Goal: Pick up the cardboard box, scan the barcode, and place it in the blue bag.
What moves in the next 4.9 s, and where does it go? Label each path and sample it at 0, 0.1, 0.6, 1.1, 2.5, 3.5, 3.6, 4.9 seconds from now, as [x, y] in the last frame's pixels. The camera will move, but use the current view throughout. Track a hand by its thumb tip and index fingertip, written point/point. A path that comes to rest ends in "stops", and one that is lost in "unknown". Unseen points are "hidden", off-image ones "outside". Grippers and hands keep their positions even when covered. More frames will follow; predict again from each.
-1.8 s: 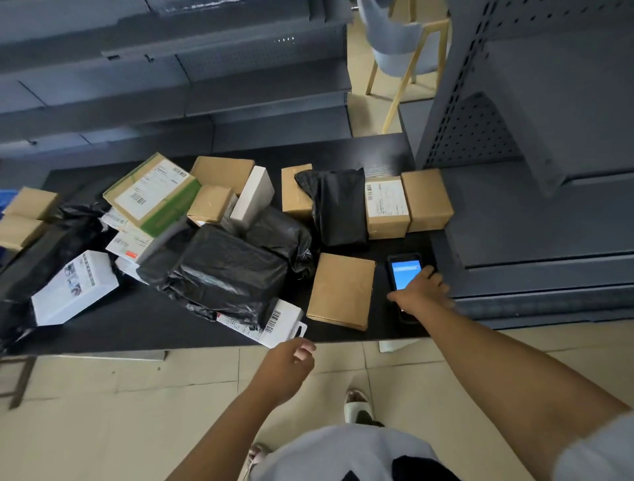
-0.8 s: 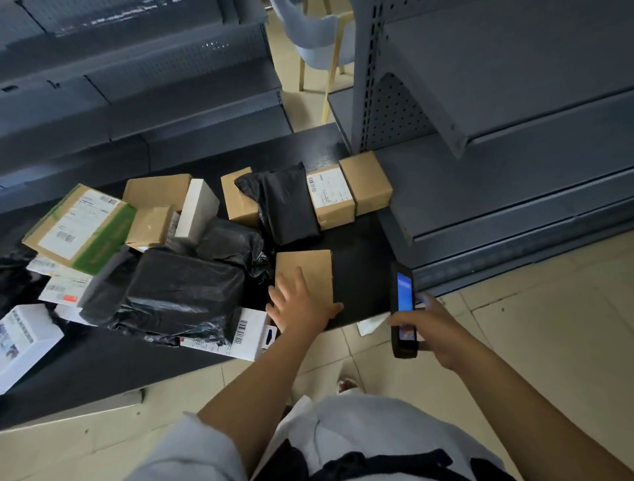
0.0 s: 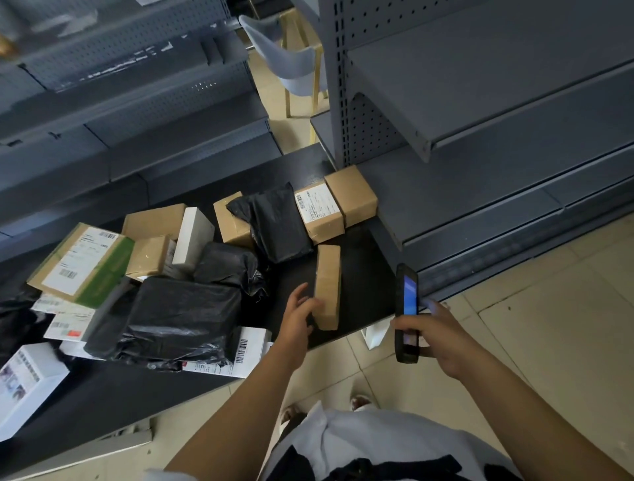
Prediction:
black handheld barcode scanner: [406, 313] [409, 313] [411, 316] [419, 324] [429, 343] [393, 333] [385, 328] [370, 294]
flat cardboard box with shipping label: [327, 287] [326, 287] [331, 285] [320, 287] [327, 284] [323, 305] [323, 305] [323, 288]
left hand: [326, 298]/[312, 285] [323, 303]/[309, 292] [333, 295]/[302, 264] [307, 305]/[291, 286] [313, 325]/[340, 292] [377, 292]/[368, 269] [369, 288]/[361, 268] [317, 309]/[291, 283]
right hand: [392, 325]/[403, 304] [393, 325]/[405, 304] [393, 329]/[407, 306] [402, 335]/[414, 315] [416, 358]/[416, 325] [393, 359]/[371, 308] [384, 354]/[363, 305] [340, 302]/[362, 284]

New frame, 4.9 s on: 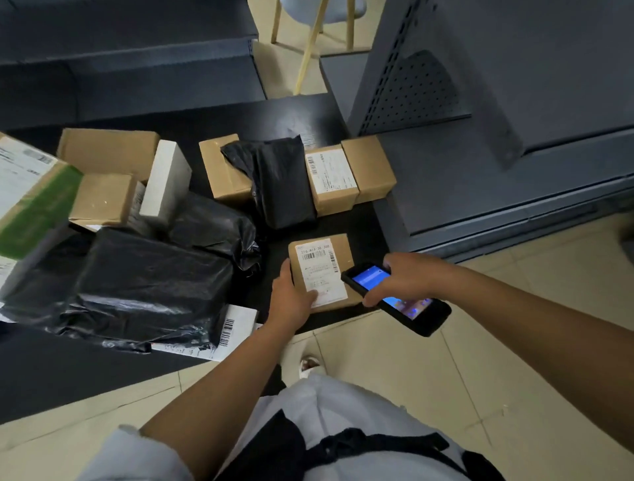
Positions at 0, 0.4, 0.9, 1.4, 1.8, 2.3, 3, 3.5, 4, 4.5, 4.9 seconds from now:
black handheld barcode scanner: [396, 299] [380, 289] [376, 288] [377, 290] [372, 301] [369, 288] [344, 300] outside outside outside outside
flat cardboard box with shipping label: [324, 272] [325, 272] [324, 272] [323, 271] [324, 271] [325, 276] [293, 297] outside outside outside outside
left hand: [314, 294]/[286, 258] [314, 294]/[292, 258] [315, 294]/[292, 258] [314, 294]/[292, 257] [314, 294]/[292, 256] [312, 294]/[288, 270] [269, 335]/[254, 296] outside outside outside outside
right hand: [363, 303]/[384, 283] [350, 294]/[372, 277] [345, 292]/[366, 277] [343, 292]/[366, 280] [345, 294]/[362, 293] [360, 279]/[358, 281] [337, 288]/[328, 288] outside outside outside outside

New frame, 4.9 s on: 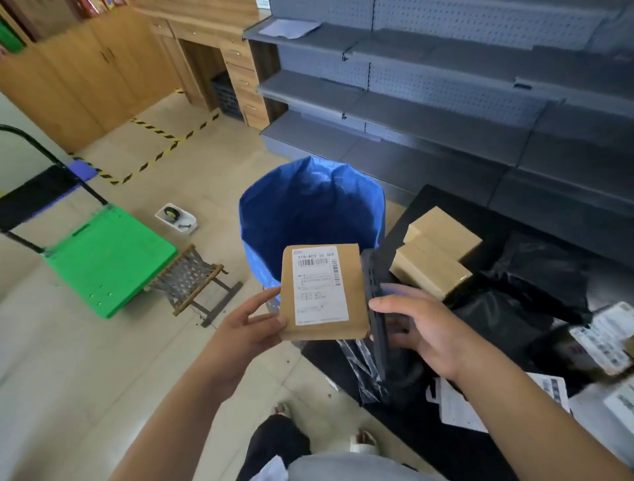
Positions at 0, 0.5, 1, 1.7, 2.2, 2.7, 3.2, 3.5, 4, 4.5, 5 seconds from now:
black handheld barcode scanner: [376, 315] [335, 225] [317, 219] [346, 283] outside outside hidden hidden hidden hidden hidden
flat cardboard box with shipping label: [324, 292] [284, 209] [302, 226] [313, 242] hidden hidden hidden hidden hidden hidden hidden
left hand: [284, 319]/[284, 291] [259, 220]/[264, 206] [284, 229]/[288, 223] [306, 249]/[313, 248] [426, 459]/[440, 460] outside outside outside outside outside outside
right hand: [370, 302]/[355, 293] [326, 212]/[332, 218] [307, 203]/[323, 215] [349, 272]/[347, 272] outside outside unknown

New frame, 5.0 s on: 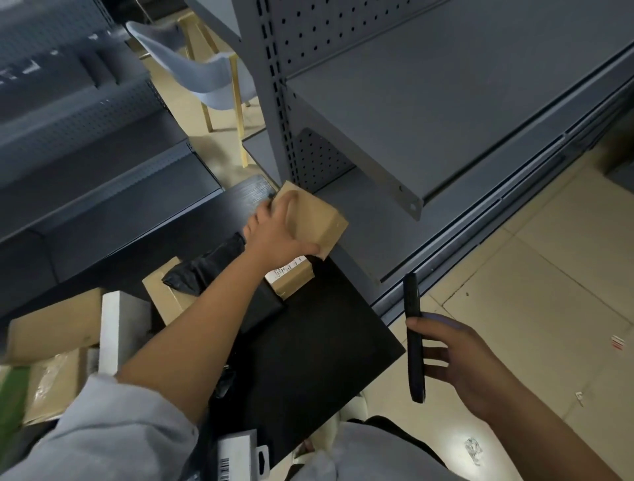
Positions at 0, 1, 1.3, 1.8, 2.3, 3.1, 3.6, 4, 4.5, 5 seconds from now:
black handheld barcode scanner: [414, 338] outside [407, 450] [406, 365] [412, 367] [399, 415] [392, 433] [400, 436] [376, 378] [353, 340]
small cardboard box with barcode label: [311, 220] [297, 395] [304, 386] [317, 376] stops
left hand: [321, 248]/[294, 192] [259, 390]/[306, 388] [266, 396]/[313, 395] [292, 402]/[256, 399] [319, 403]/[283, 352] [314, 406]/[279, 363] [315, 405]/[281, 361] [315, 406]/[283, 360] [314, 410]/[283, 363] [317, 401]/[272, 376]
right hand: [406, 323]/[401, 319] [384, 478]/[389, 473] [396, 429]/[394, 434] [394, 351]/[389, 354] [402, 357]/[389, 362] [361, 444]/[384, 400] [352, 449]/[379, 416] [364, 446]/[386, 420] [354, 371]/[362, 373] [344, 339]/[342, 347]

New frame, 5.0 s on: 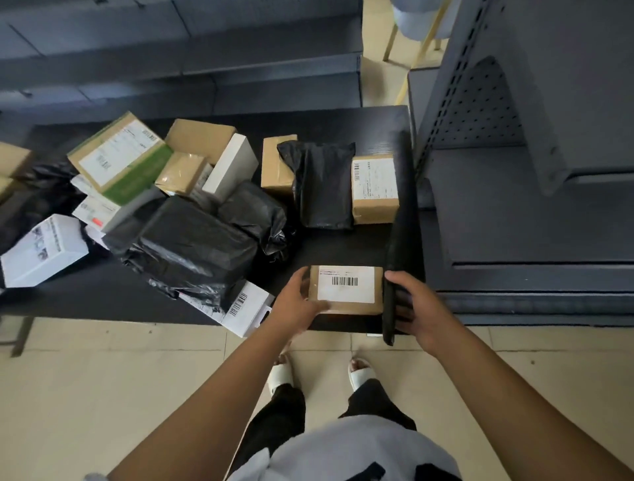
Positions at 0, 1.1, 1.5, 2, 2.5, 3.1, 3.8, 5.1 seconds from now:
black handheld barcode scanner: [391, 283] outside outside outside outside outside outside [13, 434]
small cardboard box with barcode label: [346, 289] outside outside outside outside outside hidden hidden
left hand: [330, 305]/[309, 265] outside outside outside outside outside outside [88, 311]/[100, 310]
right hand: [384, 274]/[378, 282] outside outside outside outside outside outside outside/[57, 408]

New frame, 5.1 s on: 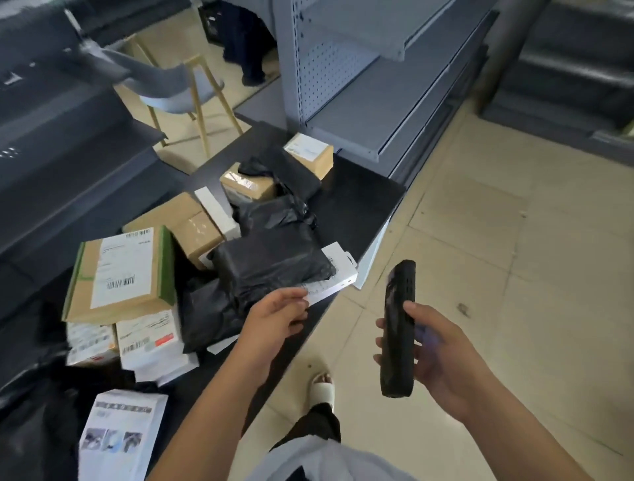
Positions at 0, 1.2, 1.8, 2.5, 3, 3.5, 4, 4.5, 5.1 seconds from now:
black handheld barcode scanner: [398, 328] [414, 143] [420, 135] [424, 152] [427, 170] [415, 165] [416, 165] [388, 171] [381, 161]
small cardboard box with two white labels: [309, 155] [320, 126] [376, 135] [366, 174] [364, 180] [360, 183] [361, 183] [374, 171] [386, 150]
left hand: [300, 309]/[307, 297] [336, 138]/[298, 147] [367, 168]/[345, 162] [350, 195]/[336, 186] [365, 208]/[337, 198] [360, 210]/[333, 199] [362, 209]/[334, 197] [367, 212]/[338, 193] [361, 205]/[341, 198]
right hand: [404, 312]/[385, 317] [405, 132]/[399, 138] [412, 128]/[408, 133] [418, 140]/[412, 156] [409, 178]/[410, 167] [399, 181]/[403, 163] [402, 177]/[404, 167] [379, 168]/[376, 172] [375, 157]/[360, 160]

